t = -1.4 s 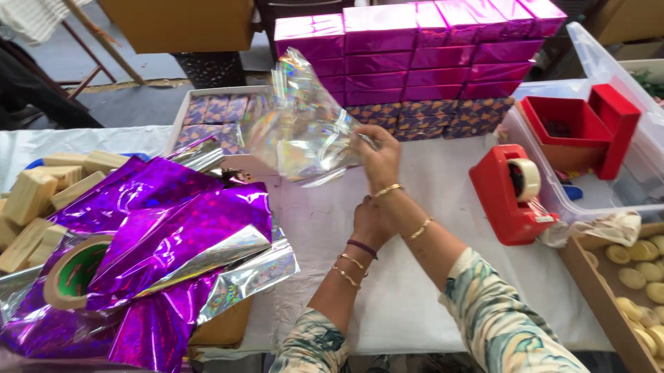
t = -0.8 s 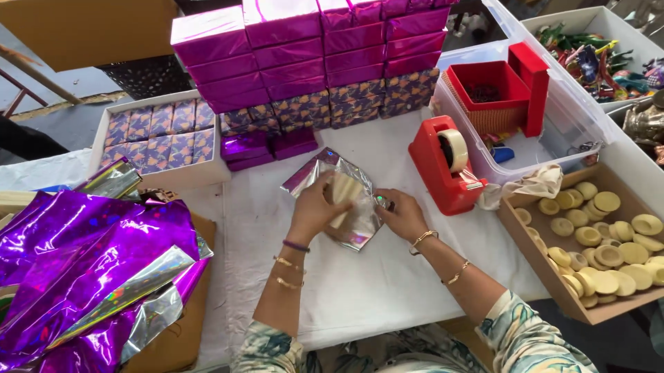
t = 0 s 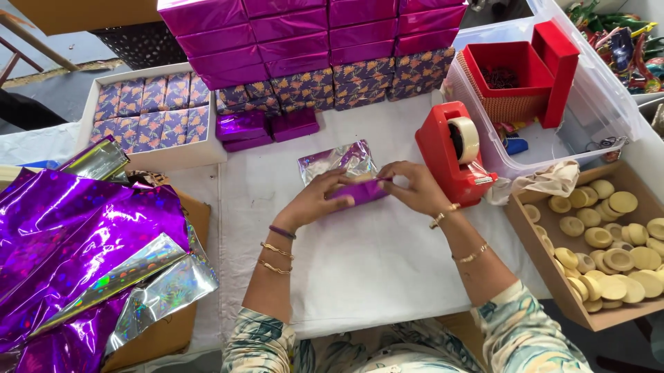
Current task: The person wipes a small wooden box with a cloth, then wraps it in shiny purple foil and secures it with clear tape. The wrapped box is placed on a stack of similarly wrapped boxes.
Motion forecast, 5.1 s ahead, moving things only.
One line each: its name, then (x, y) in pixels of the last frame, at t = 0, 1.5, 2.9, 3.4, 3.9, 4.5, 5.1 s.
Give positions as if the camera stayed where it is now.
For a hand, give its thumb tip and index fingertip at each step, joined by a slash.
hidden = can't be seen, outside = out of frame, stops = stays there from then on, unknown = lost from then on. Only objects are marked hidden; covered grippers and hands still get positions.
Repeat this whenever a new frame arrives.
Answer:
left hand: (353, 202)/(354, 183) (336, 191)/(336, 186) (332, 180)/(331, 181) stops
right hand: (380, 187)/(383, 180) (360, 185)/(360, 182) (478, 161)/(479, 162) (489, 167)/(514, 136) (492, 150)/(488, 145) (470, 159)/(474, 157) (475, 152)/(483, 134)

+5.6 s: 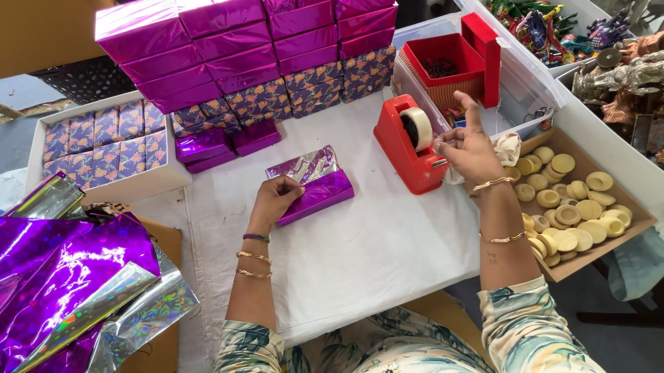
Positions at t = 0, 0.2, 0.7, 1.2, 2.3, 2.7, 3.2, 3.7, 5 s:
shiny purple foil sheet with silver backing: (313, 185) (314, 185) (314, 184) (315, 183) (314, 187) (313, 192) (318, 198) (324, 207) (330, 212)
left hand: (302, 189)/(300, 190) (303, 189)/(300, 189) (303, 189)/(301, 189) (304, 189)/(302, 189) (303, 193)/(303, 187) (305, 194)/(304, 192) (314, 203)/(312, 197) (322, 206)/(320, 196) (327, 209)/(321, 197)
right hand: (436, 146)/(455, 97) (437, 144)/(470, 90) (445, 160)/(499, 116) (446, 178)/(488, 151) (352, 192)/(356, 144) (326, 176)/(322, 123) (329, 174)/(325, 130) (338, 189)/(313, 156) (327, 195)/(306, 178)

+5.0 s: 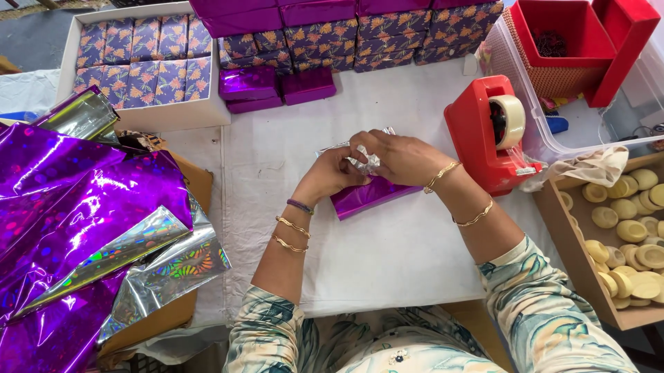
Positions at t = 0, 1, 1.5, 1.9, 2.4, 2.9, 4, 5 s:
shiny purple foil sheet with silver backing: (371, 186) (363, 180) (364, 178) (364, 173) (370, 177) (372, 178) (369, 179) (371, 145)
left hand: (367, 182)/(363, 166) (357, 163)/(360, 158) (343, 166)/(342, 170) (340, 147)/(329, 125) (345, 153)/(341, 146) (351, 154)/(350, 148) (351, 191)/(356, 190) (361, 163)/(364, 156)
right hand: (374, 168)/(355, 144) (386, 213)/(376, 180) (387, 210)/(377, 177) (384, 207)/(371, 166) (382, 155)/(371, 116) (397, 149)/(396, 139) (382, 194)/(378, 171) (385, 159)/(382, 153)

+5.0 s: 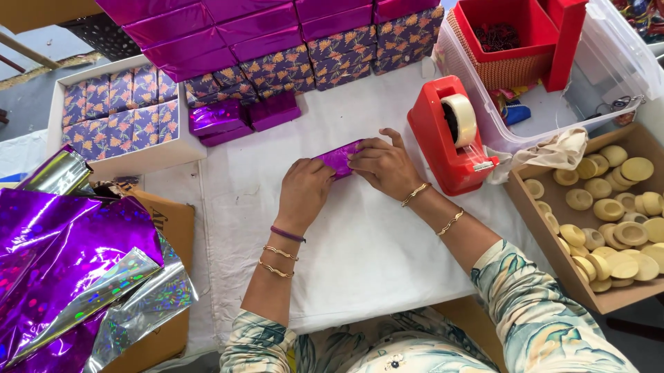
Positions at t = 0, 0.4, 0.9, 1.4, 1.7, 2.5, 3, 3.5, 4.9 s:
shiny purple foil sheet with silver backing: (338, 161) (340, 159) (337, 165) (337, 163) (342, 162) (348, 178) (353, 175) (348, 174) (345, 166)
left hand: (330, 179)/(332, 173) (326, 176)/(327, 174) (323, 176)/(324, 174) (328, 178)/(330, 171) (334, 193)/(336, 162) (347, 195)/(339, 170) (343, 189)/(340, 173) (342, 186)/(337, 172) (340, 178)/(332, 162)
right hand: (355, 172)/(351, 167) (354, 172)/(352, 165) (352, 175)/(348, 165) (352, 173)/(347, 164) (355, 170)/(350, 159) (364, 185)/(358, 167) (393, 153)/(368, 128) (367, 174)/(354, 142) (481, 147)/(484, 149)

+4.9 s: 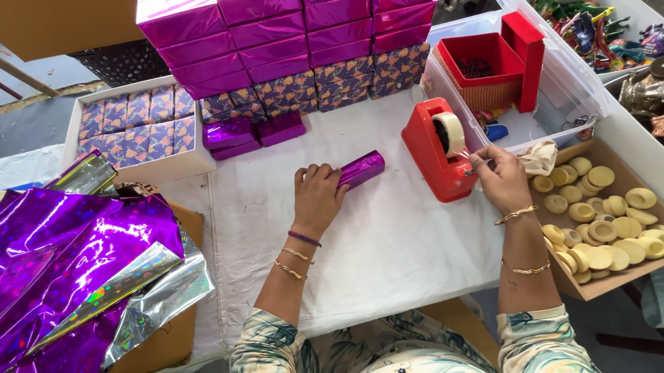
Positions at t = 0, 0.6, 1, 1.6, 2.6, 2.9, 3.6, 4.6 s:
strip of clear tape: (464, 155) (472, 161) (483, 175) (488, 177) (361, 168) (355, 165) hidden hidden
right hand: (472, 158)/(474, 159) (481, 164)/(503, 155) (481, 178)/(504, 175) (474, 184)/(496, 181) (361, 165)/(369, 157) (352, 161)/(355, 150) (353, 168)/(360, 151) (381, 157)/(369, 138)

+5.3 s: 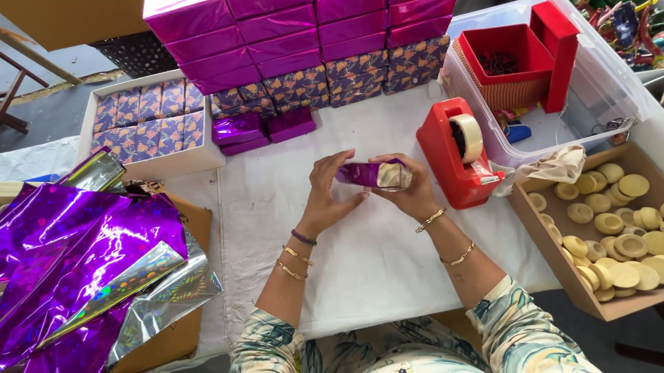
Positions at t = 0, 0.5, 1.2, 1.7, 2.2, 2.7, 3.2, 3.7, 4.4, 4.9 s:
shiny purple foil sheet with silver backing: (371, 175) (362, 187) (365, 186) (370, 182) (361, 180) (362, 182) (364, 180) (361, 182) stops
small wooden box: (386, 175) (362, 187) (365, 185) (372, 179) (363, 171) (365, 169) (369, 167) hidden hidden hidden
left hand: (366, 196)/(353, 152) (358, 185)/(360, 173) (360, 190)/(359, 168) (364, 185)/(367, 161) (350, 176)/(349, 173) (354, 176)/(342, 161) (358, 176)/(356, 172) (354, 174)/(351, 171) (353, 179)/(353, 172) (357, 188)/(353, 177)
right hand: (369, 191)/(373, 162) (360, 195)/(361, 169) (372, 180)/(364, 173) (381, 174)/(371, 170) (369, 177)/(380, 168) (367, 177)/(379, 163) (373, 171)/(392, 159) (377, 172)/(383, 155) (371, 189)/(365, 173) (368, 185)/(367, 177)

